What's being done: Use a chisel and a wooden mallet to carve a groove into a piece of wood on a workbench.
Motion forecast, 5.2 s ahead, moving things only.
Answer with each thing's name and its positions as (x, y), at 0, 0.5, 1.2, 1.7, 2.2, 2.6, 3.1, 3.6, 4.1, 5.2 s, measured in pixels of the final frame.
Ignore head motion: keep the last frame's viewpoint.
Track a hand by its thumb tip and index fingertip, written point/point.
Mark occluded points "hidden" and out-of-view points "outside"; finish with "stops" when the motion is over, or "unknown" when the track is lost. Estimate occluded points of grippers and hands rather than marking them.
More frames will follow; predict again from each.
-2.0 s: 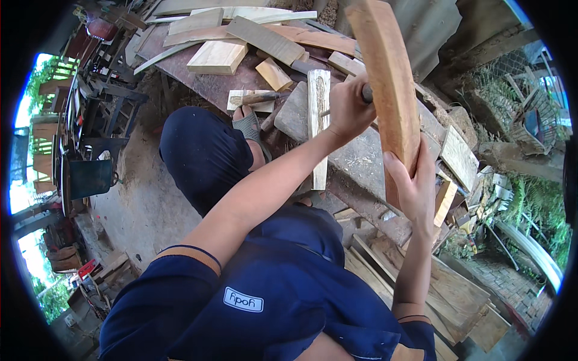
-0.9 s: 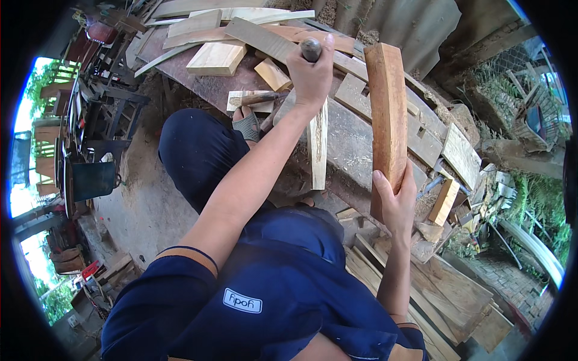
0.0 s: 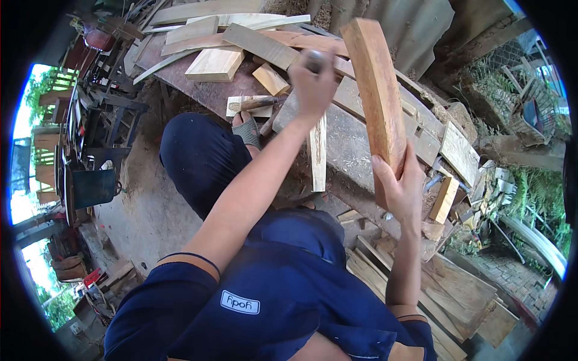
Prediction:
curved brown wooden mallet block: (381, 108) (383, 131) (376, 124) (373, 121) (371, 120) (370, 118) (404, 63) (340, 58) (373, 107) (379, 120)
chisel with round wooden handle: (314, 70) (294, 63) (293, 62) (291, 60) (289, 59) (291, 57) (323, 64) (316, 72) (300, 59) (304, 60)
left hand: (333, 53)/(328, 66) (306, 37)/(300, 58) (303, 38)/(299, 58) (302, 34)/(299, 56) (300, 32)/(296, 52) (304, 32)/(302, 52) (340, 49)/(332, 58) (345, 62)/(337, 62) (318, 33)/(308, 52) (320, 34)/(312, 54)
right hand: (375, 158)/(392, 140) (374, 172)/(392, 161) (370, 167)/(388, 155) (367, 163)/(386, 152) (366, 161)/(385, 150) (366, 160)/(383, 149) (381, 102)/(398, 76) (361, 118)/(383, 89) (372, 147)/(384, 137) (374, 157)/(384, 149)

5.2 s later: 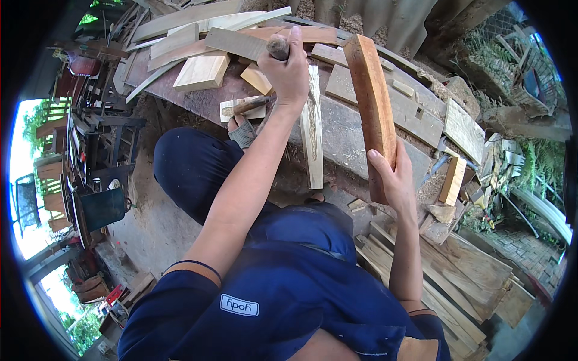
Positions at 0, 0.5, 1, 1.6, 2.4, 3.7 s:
curved brown wooden mallet block: (374, 110) (373, 114) (373, 113) (334, 40) (373, 95) (365, 126)
chisel with round wooden handle: (284, 59) (272, 58) (276, 58) (314, 70) (281, 63) (274, 65)
pale tapered wood piece with groove: (312, 126) (312, 127) (316, 131) (316, 131) (306, 123) (301, 121)
left hand: (297, 29)/(292, 51) (281, 27)/(278, 49) (288, 29)/(286, 49) (338, 57)/(331, 57) (296, 30)/(288, 50) (285, 29)/(282, 50)
right hand: (373, 151)/(383, 139) (372, 154)/(382, 145) (373, 153)/(382, 143) (363, 105)/(383, 73) (377, 140)/(387, 126) (364, 163)/(375, 157)

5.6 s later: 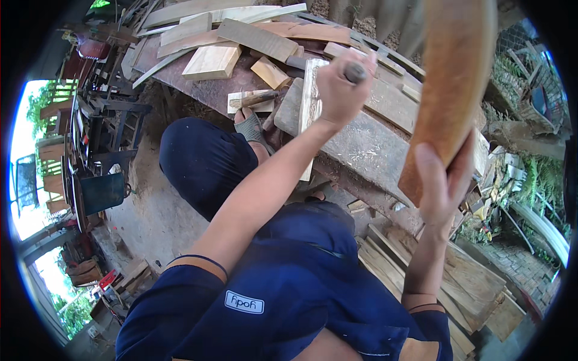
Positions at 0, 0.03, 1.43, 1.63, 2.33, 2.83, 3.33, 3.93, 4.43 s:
curved brown wooden mallet block: (452, 90) (429, 82) (390, 120) (392, 124) (392, 125) (402, 75) (410, 91) (407, 117) (405, 126)
chisel with round wooden handle: (346, 79) (349, 81) (306, 53) (313, 48) (327, 49) (367, 82) (361, 83) (309, 51) (307, 72)
pale tapered wood piece with groove: (310, 116) (310, 116) (316, 122) (321, 120) (321, 120) (321, 120) (321, 120) (332, 127) (330, 131)
left hand: (371, 61)/(357, 74) (375, 68)/(361, 77) (315, 19)/(313, 37) (327, 18)/(324, 39) (345, 23)/(340, 42) (400, 73)/(387, 77) (384, 62)/(373, 74) (326, 18)/(319, 39) (325, 40)/(318, 63)
right hand: (408, 142)/(421, 114) (399, 144)/(414, 118) (383, 159)/(390, 151) (385, 163)/(391, 154) (386, 163)/(392, 157) (412, 138)/(431, 107) (399, 147)/(416, 127) (397, 159)/(406, 147) (395, 165)/(402, 158)

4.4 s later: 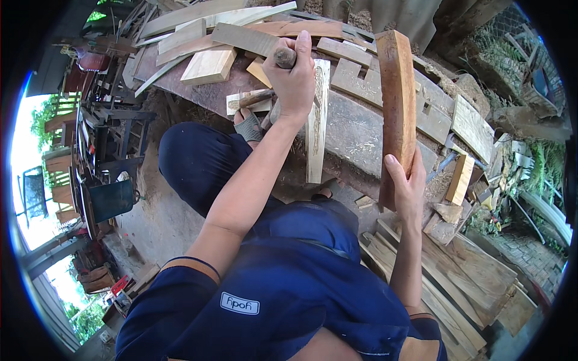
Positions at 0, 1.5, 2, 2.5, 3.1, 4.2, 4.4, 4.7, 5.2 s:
curved brown wooden mallet block: (398, 114) (391, 115) (391, 112) (375, 71) (387, 98) (424, 79) (420, 78) (392, 94) (386, 113)
chisel with round wooden handle: (292, 68) (290, 74) (301, 75) (350, 104) (293, 66) (353, 101) (360, 107) (344, 92) (274, 73)
pale tapered wood piece with groove: (318, 121) (318, 121) (318, 121) (318, 121) (304, 128) (306, 122) stops
left hand: (306, 34)/(302, 58) (301, 38)/(300, 59) (321, 44)/(315, 66) (389, 95)/(373, 100) (310, 33)/(305, 56) (384, 84)/(366, 95) (395, 99)/(373, 104) (372, 78)/(365, 84) (271, 34)/(271, 59)
right hand: (390, 155)/(399, 148) (383, 155)/(393, 150) (386, 153)/(395, 145) (391, 150)/(419, 116) (384, 158)/(405, 133) (402, 167)/(424, 132) (408, 169)/(433, 136) (389, 165)/(408, 140) (378, 168)/(393, 151)

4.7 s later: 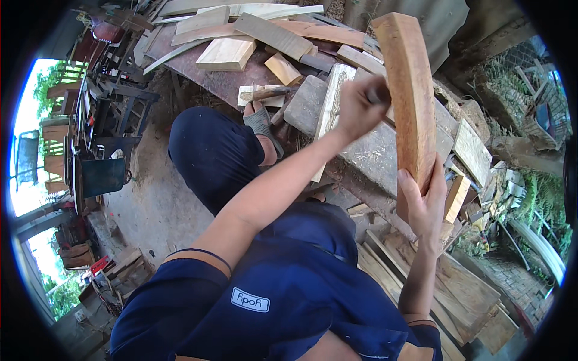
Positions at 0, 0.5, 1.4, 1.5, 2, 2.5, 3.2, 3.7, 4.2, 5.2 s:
curved brown wooden mallet block: (413, 108) (403, 125) (405, 129) (405, 129) (467, 114) (401, 108) (416, 134) (408, 128) (406, 119) (414, 111)
chisel with round wooden handle: (368, 99) (304, 70) (315, 76) (316, 77) (359, 97) (367, 117) (313, 61) (316, 62) (327, 65) (319, 60)
left hand: (396, 91)/(388, 95) (308, 31)/(303, 55) (330, 43)/(323, 66) (331, 43)/(325, 66) (388, 78)/(372, 97) (404, 111)/(392, 109) (326, 28)/(318, 51) (331, 34)/(325, 56) (346, 41)/(341, 61) (343, 40)/(335, 58)
right hand: (402, 172)/(420, 153) (391, 175)/(404, 161) (394, 174)/(405, 162) (393, 173)/(404, 162) (428, 174)/(451, 144) (401, 182)/(423, 155) (401, 179)/(416, 165) (394, 176)/(410, 164) (396, 167)/(411, 155) (403, 159)/(414, 143)

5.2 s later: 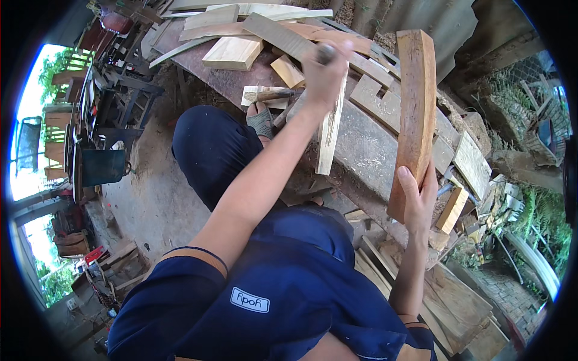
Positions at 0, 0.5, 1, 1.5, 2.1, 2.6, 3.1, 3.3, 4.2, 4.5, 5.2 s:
curved brown wooden mallet block: (416, 122) (411, 139) (408, 139) (449, 117) (395, 94) (399, 127) (401, 134) (416, 115) (403, 122) (407, 134) (405, 137)
chisel with round wooden handle: (325, 65) (322, 64) (322, 69) (355, 87) (360, 108) (300, 70) (317, 79) (335, 80) (315, 74) (309, 75) (319, 80)
left hand: (350, 46)/(341, 65) (339, 35)/(330, 56) (338, 39)/(330, 61) (381, 66)/(371, 82) (402, 103)/(392, 98) (302, 32)/(301, 54) (331, 43)/(324, 64) (358, 56)/(350, 77) (329, 42)/(326, 65) (320, 42)/(316, 66) (333, 48)/(326, 68)
right hand: (402, 168)/(414, 153) (398, 180)/(407, 167) (394, 179)/(403, 169) (418, 172)/(438, 147) (399, 163)/(422, 139) (390, 176)/(405, 161) (389, 179)/(405, 168) (402, 176)/(417, 155) (389, 178)/(408, 158) (393, 183)/(407, 167) (391, 184)/(406, 174)

